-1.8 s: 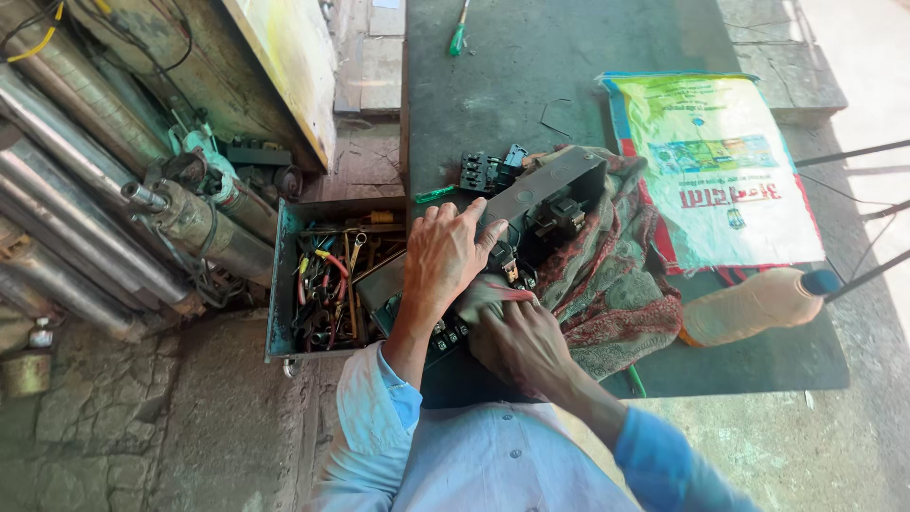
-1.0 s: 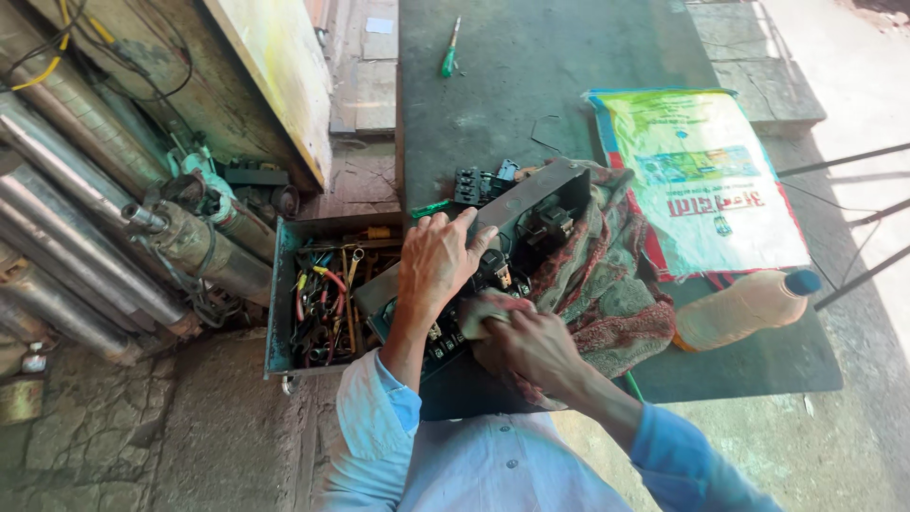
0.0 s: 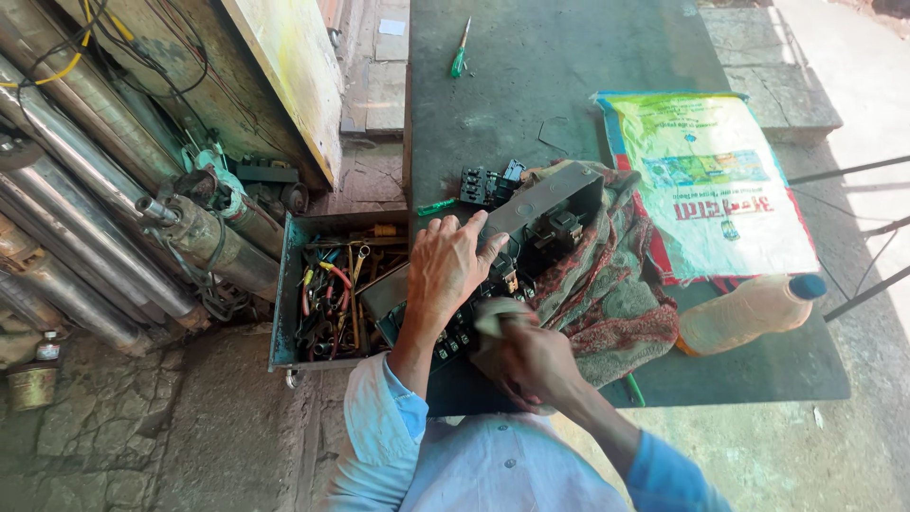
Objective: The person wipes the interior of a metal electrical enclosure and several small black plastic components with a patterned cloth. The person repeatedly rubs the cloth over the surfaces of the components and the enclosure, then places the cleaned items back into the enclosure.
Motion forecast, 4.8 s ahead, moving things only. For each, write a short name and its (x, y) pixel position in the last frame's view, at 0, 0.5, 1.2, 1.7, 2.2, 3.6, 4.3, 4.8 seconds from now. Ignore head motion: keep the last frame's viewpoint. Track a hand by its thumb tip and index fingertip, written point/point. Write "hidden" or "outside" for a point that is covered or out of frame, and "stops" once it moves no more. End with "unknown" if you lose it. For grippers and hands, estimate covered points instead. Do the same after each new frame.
red and grey patterned cloth: (591, 296) (590, 304) (584, 300) (584, 309) (582, 306) (574, 310) (579, 309) (588, 308)
left hand: (506, 237)/(480, 209) (508, 242)/(480, 215) (508, 240)/(481, 212) (498, 230)/(474, 212) (493, 227)/(469, 217) (489, 226)/(464, 221) (488, 223)/(467, 217) (497, 227)/(476, 209)
right hand: (510, 351)/(511, 338) (506, 345)/(505, 329) (494, 331)/(508, 336) (515, 335)/(510, 326) (513, 341)/(508, 325) (499, 317)/(496, 314) (502, 319)/(486, 304) (510, 337)/(505, 325)

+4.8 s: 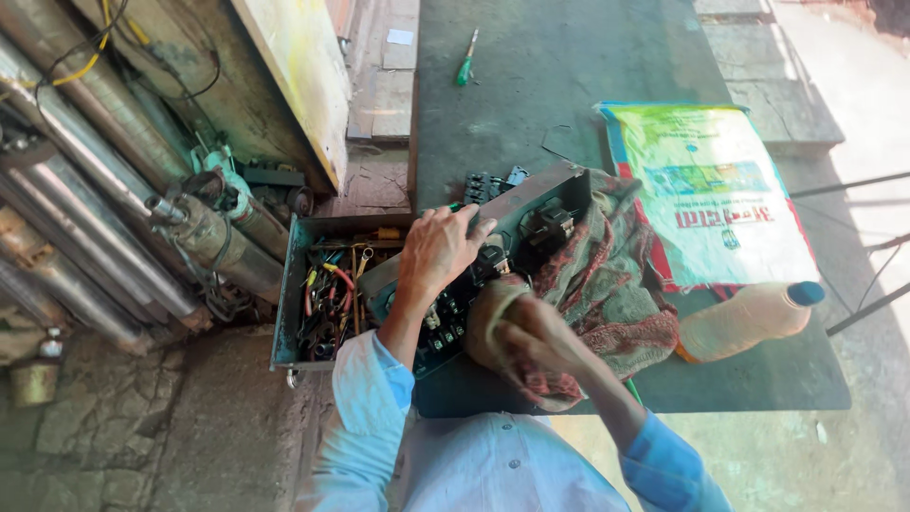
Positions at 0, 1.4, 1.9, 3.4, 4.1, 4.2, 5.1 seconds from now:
grey metal electrical enclosure: (481, 260) (497, 258) (495, 255) (492, 255) (502, 260) stops
red and grey patterned cloth: (584, 303) (591, 297) (590, 297) (591, 294) (592, 291) (590, 287) (603, 270)
left hand: (495, 222)/(475, 205) (515, 242)/(487, 214) (518, 247)/(491, 216) (532, 235)/(497, 205) (547, 247)/(513, 212) (547, 245)/(512, 211) (567, 238)/(533, 203)
right hand: (508, 331)/(503, 320) (481, 323)/(490, 313) (502, 332)/(507, 328) (511, 335)/(513, 321) (525, 336)/(529, 323) (525, 338)/(530, 328) (569, 270)/(570, 239)

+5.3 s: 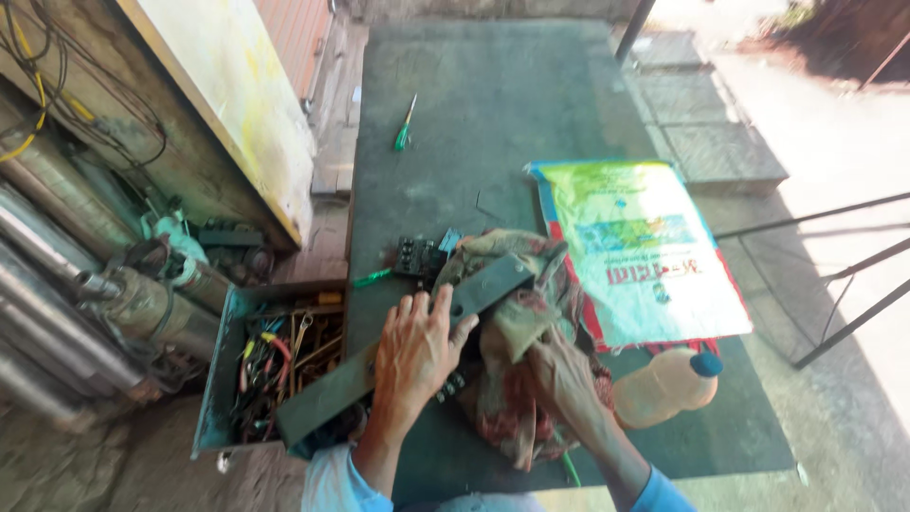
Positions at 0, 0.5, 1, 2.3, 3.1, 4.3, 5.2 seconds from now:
right hand: (519, 358)/(508, 318) (503, 351)/(501, 332) (533, 360)/(525, 349) (511, 395)/(503, 363) (492, 373)/(499, 349) (497, 356)/(497, 334) (507, 381)/(505, 358)

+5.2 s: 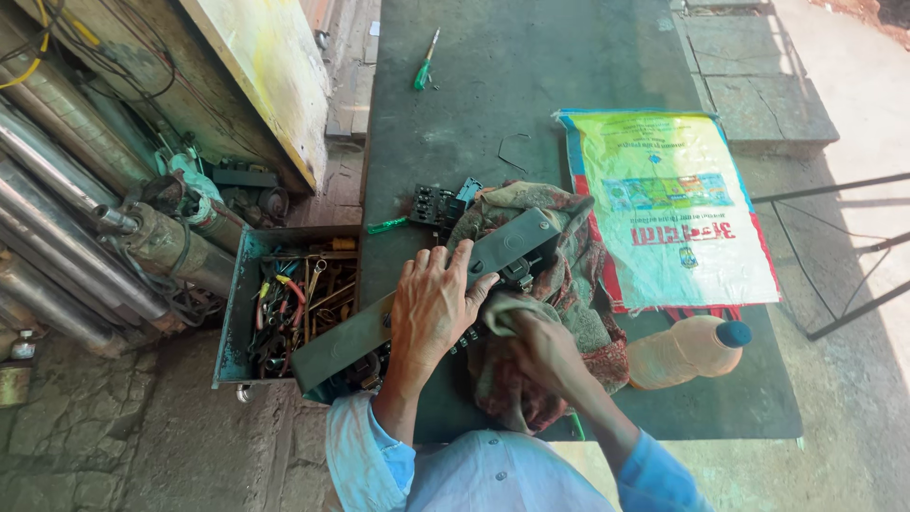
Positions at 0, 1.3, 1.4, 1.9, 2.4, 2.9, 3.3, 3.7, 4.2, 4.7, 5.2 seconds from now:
grey metal electrical enclosure: (428, 307) (428, 302) (431, 303) (427, 302) (429, 304) (429, 298) (429, 301) (419, 301) (432, 286) (444, 277) (440, 276)
red and grey patterned cloth: (550, 314) (555, 314) (554, 313) (549, 312) (554, 311) (548, 306) (551, 307) (546, 313) (548, 304) (558, 297) (554, 293)
left hand: (498, 277)/(464, 240) (498, 270)/(465, 235) (498, 273)/(467, 238) (493, 269)/(463, 237) (490, 274)/(460, 237) (488, 274)/(455, 236) (495, 267)/(464, 237) (494, 261)/(460, 229) (525, 244)/(492, 210) (528, 235)/(496, 200) (526, 232)/(495, 197)
right hand: (513, 344)/(512, 321) (515, 344)/(518, 303) (512, 336)/(511, 294) (505, 330)/(510, 305) (504, 337)/(509, 293) (499, 333)/(506, 307) (512, 326)/(511, 297) (577, 337)/(577, 306) (533, 318)/(533, 285) (537, 324)/(535, 290) (530, 311)/(530, 276)

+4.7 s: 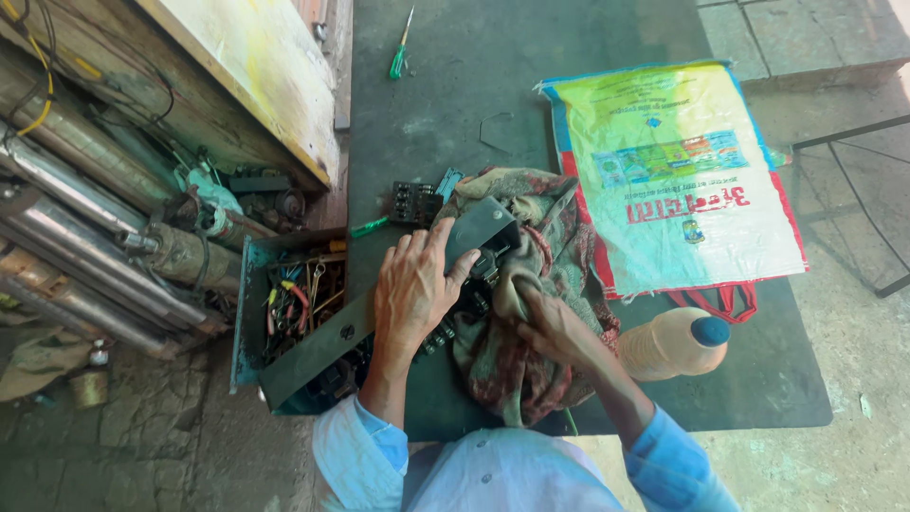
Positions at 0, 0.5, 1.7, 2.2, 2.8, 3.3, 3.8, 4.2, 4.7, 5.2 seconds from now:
grey metal electrical enclosure: (394, 307) (389, 307) (380, 320) (378, 325) (381, 328) stops
red and grey patterned cloth: (536, 302) (530, 299) (518, 309) (523, 308) (531, 304) (530, 314) (531, 321) (528, 327) (530, 323) (523, 321)
left hand: (476, 254)/(443, 219) (475, 251)/(442, 216) (466, 259)/(430, 227) (467, 262)/(433, 230) (472, 266)/(438, 233) (474, 267)/(439, 234) (472, 269)/(437, 238) (468, 262)/(434, 233) stops
right hand: (516, 332)/(512, 296) (506, 320)/(504, 284) (523, 338)/(522, 314) (490, 340)/(506, 318) (494, 336)/(509, 315) (507, 335)/(514, 316) (514, 323)/(512, 310) (495, 334)/(497, 315) (504, 329)/(508, 311) (491, 315)/(480, 274)

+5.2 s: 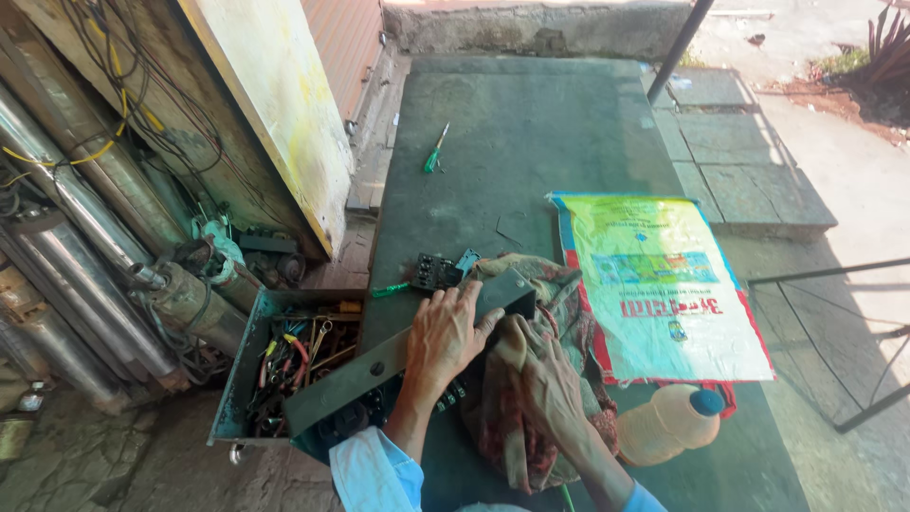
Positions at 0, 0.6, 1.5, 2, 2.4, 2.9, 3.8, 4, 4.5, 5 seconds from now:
left hand: (501, 313)/(472, 281) (502, 317)/(473, 287) (501, 314)/(470, 284) (498, 310)/(468, 280) (499, 309)/(470, 278) (493, 304)/(463, 273) (496, 302)/(468, 274) (496, 301)/(465, 274) (493, 298)/(464, 270) (488, 295)/(462, 265)
right hand: (508, 368)/(504, 328) (532, 364)/(526, 350) (531, 343)/(521, 344) (529, 340)/(524, 344) (525, 335)/(520, 343) (493, 385)/(483, 366) (463, 380)/(462, 368) (472, 387)/(467, 385) (514, 394)/(516, 369) (526, 382)/(530, 368)

